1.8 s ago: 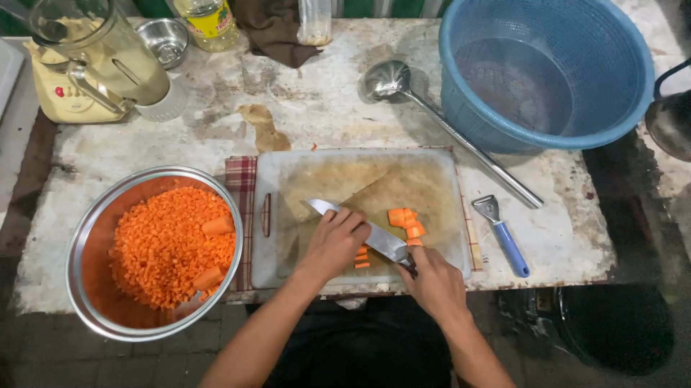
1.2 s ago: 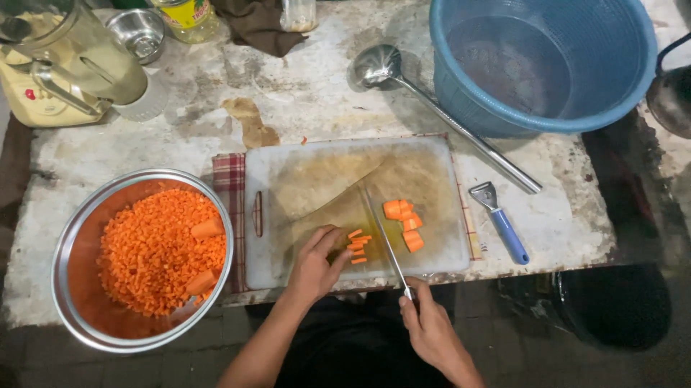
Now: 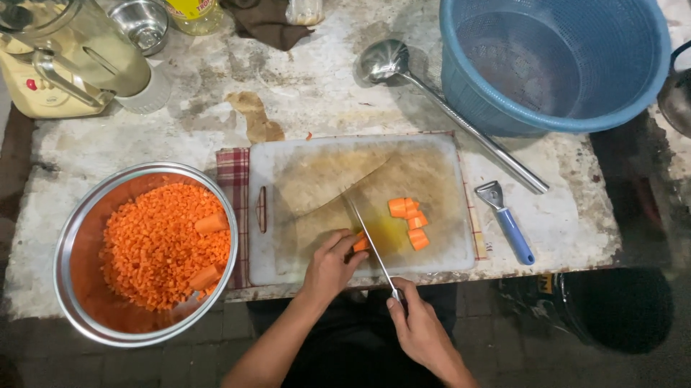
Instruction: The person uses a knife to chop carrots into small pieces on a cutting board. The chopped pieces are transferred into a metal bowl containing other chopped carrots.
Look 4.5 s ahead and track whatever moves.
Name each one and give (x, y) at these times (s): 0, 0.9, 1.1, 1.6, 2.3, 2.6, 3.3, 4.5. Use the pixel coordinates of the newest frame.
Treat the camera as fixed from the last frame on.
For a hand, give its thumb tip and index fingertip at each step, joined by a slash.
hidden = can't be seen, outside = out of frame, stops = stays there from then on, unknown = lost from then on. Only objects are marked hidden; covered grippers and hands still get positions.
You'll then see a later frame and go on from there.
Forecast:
kitchen knife with dark handle: (378, 257) (378, 256) (373, 249) (367, 247) (354, 227) (356, 229) (353, 228) (350, 227)
left hand: (365, 254)/(361, 235) (362, 251)/(362, 246) stops
right hand: (391, 299)/(389, 286) (393, 296)/(391, 285) (389, 292)/(389, 285) (381, 291)/(382, 274) (371, 263)/(378, 266) (373, 266)/(379, 275) (365, 267)/(374, 268) (360, 259)/(367, 262)

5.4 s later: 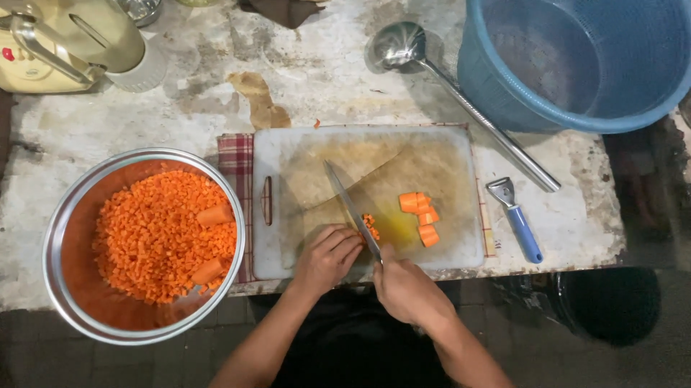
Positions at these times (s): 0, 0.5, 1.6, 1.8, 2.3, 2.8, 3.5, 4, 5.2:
kitchen knife with dark handle: (363, 230) (356, 222) (368, 231) (367, 230) (366, 231) (367, 224) (331, 225) (303, 240) (373, 264)
bunch of cut carrot pieces: (369, 228) (367, 226) (368, 232) (367, 231) (367, 231) (368, 232) (360, 237) (353, 240) hidden
left hand: (364, 244)/(363, 240) (361, 242)/(363, 240) (355, 231)/(356, 226) (355, 230)/(354, 225) (352, 229)/(355, 224) (356, 235)/(360, 229) (363, 253)/(376, 239) (149, 240)/(121, 213) (408, 226)/(378, 184)
right hand: (375, 268)/(380, 270) (364, 260)/(372, 256) (384, 264)/(392, 274) (383, 265)/(392, 274) (383, 265)/(392, 274) (383, 264)/(396, 265) (383, 283)/(398, 269) (356, 278)/(367, 254) (383, 276)/(379, 273)

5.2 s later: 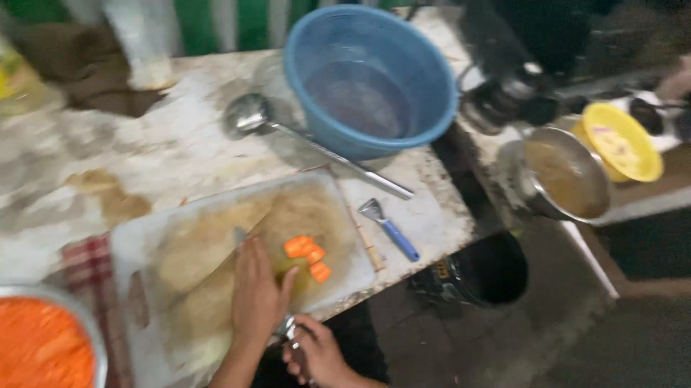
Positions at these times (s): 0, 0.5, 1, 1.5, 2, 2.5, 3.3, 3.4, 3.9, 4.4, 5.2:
kitchen knife with dark handle: (280, 318) (245, 333) (200, 352) (357, 264) (356, 268) (311, 290) (288, 301) (284, 301) (280, 299) (269, 289) (262, 287)
orange carrot chunk: (294, 248) (294, 248) (294, 248) (294, 248) (302, 244) (273, 293) (267, 300) (266, 299) (266, 300) (265, 300) (260, 294)

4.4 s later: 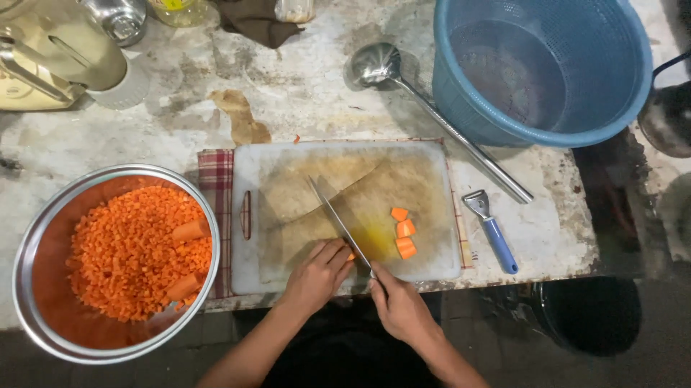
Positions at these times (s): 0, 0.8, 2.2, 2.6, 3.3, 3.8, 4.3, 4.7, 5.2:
kitchen knife with dark handle: (354, 246) (348, 242) (341, 231) (348, 242) (341, 233) (342, 240) stops
orange carrot chunk: (350, 255) (346, 247) (346, 253) (346, 253) (352, 242) (349, 249) (352, 247) (345, 249) (353, 246)
left hand: (352, 263)/(352, 252) (345, 262)/(351, 253) (344, 261)/(348, 252) (344, 267)/(346, 257) (342, 262)/(347, 255) stops
right hand: (372, 285)/(370, 264) (364, 289)/(367, 269) (356, 270)/(357, 250) (361, 274)/(367, 277) (349, 277)/(357, 271) (354, 276)/(361, 280) (348, 279)/(356, 273) (351, 268)/(359, 270) (349, 282)/(357, 271)

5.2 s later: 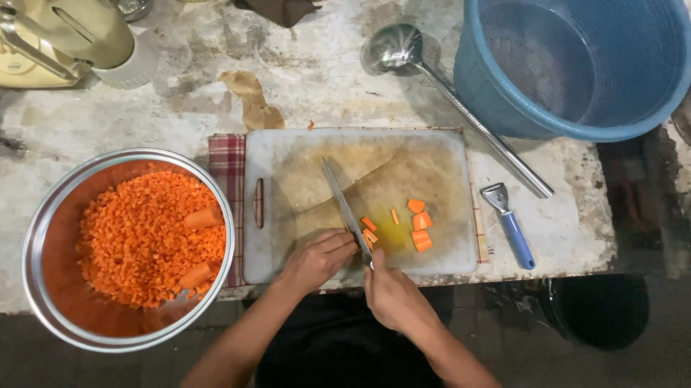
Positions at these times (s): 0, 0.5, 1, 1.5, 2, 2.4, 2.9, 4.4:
kitchen knife with dark handle: (355, 230) (361, 225) (393, 220) (394, 233) (378, 237) (372, 237) (372, 237) (420, 324)
orange carrot chunk: (368, 237) (360, 243) (369, 241) (374, 245) (369, 248) (366, 251) stops
left hand: (350, 251)/(357, 245) (351, 252)/(358, 249) (365, 252)/(384, 225) (372, 251)/(376, 237) (374, 258)/(368, 238) (375, 260)/(370, 236) (363, 260)/(359, 243) (366, 243)/(361, 240)
right hand: (363, 272)/(370, 262) (373, 262)/(377, 259) (402, 258)/(405, 263) (403, 272)/(407, 268) (383, 277)/(392, 273) (381, 279)/(388, 270) (379, 280)/(386, 274) (458, 361)/(448, 334)

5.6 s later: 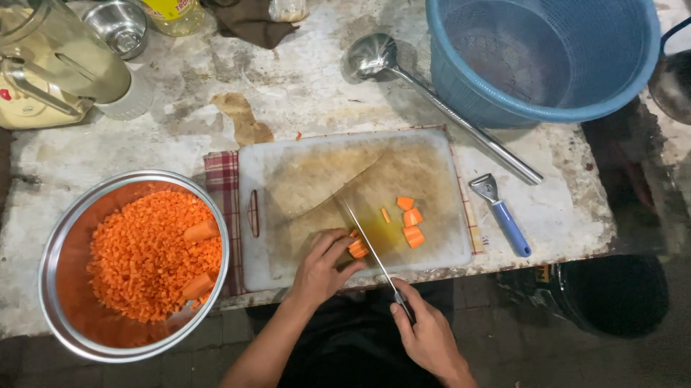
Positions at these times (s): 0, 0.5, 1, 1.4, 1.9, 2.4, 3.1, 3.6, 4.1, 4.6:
kitchen knife with dark handle: (381, 265) (380, 267) (377, 258) (368, 255) (363, 248) (356, 238) (356, 237) (345, 227) (352, 240) (348, 231)
orange carrot chunk: (356, 246) (356, 250) (357, 245) (356, 244) (356, 250) (358, 252) (355, 251) (353, 251) (350, 238) (352, 232)
left hand: (367, 264)/(355, 239) (367, 262)/(359, 239) (364, 261)/(361, 252) (363, 257)/(361, 251) (361, 255)/(361, 248) (360, 260)/(357, 253) (359, 257)/(357, 248) stops
right hand: (395, 306)/(393, 279) (395, 306)/(391, 279) (393, 305)/(394, 272) (388, 306)/(382, 272) (382, 301)/(378, 263) (375, 278)/(367, 238) (376, 293)/(370, 250) (366, 270)/(355, 231) (369, 291)/(365, 245) (364, 280)/(359, 240)

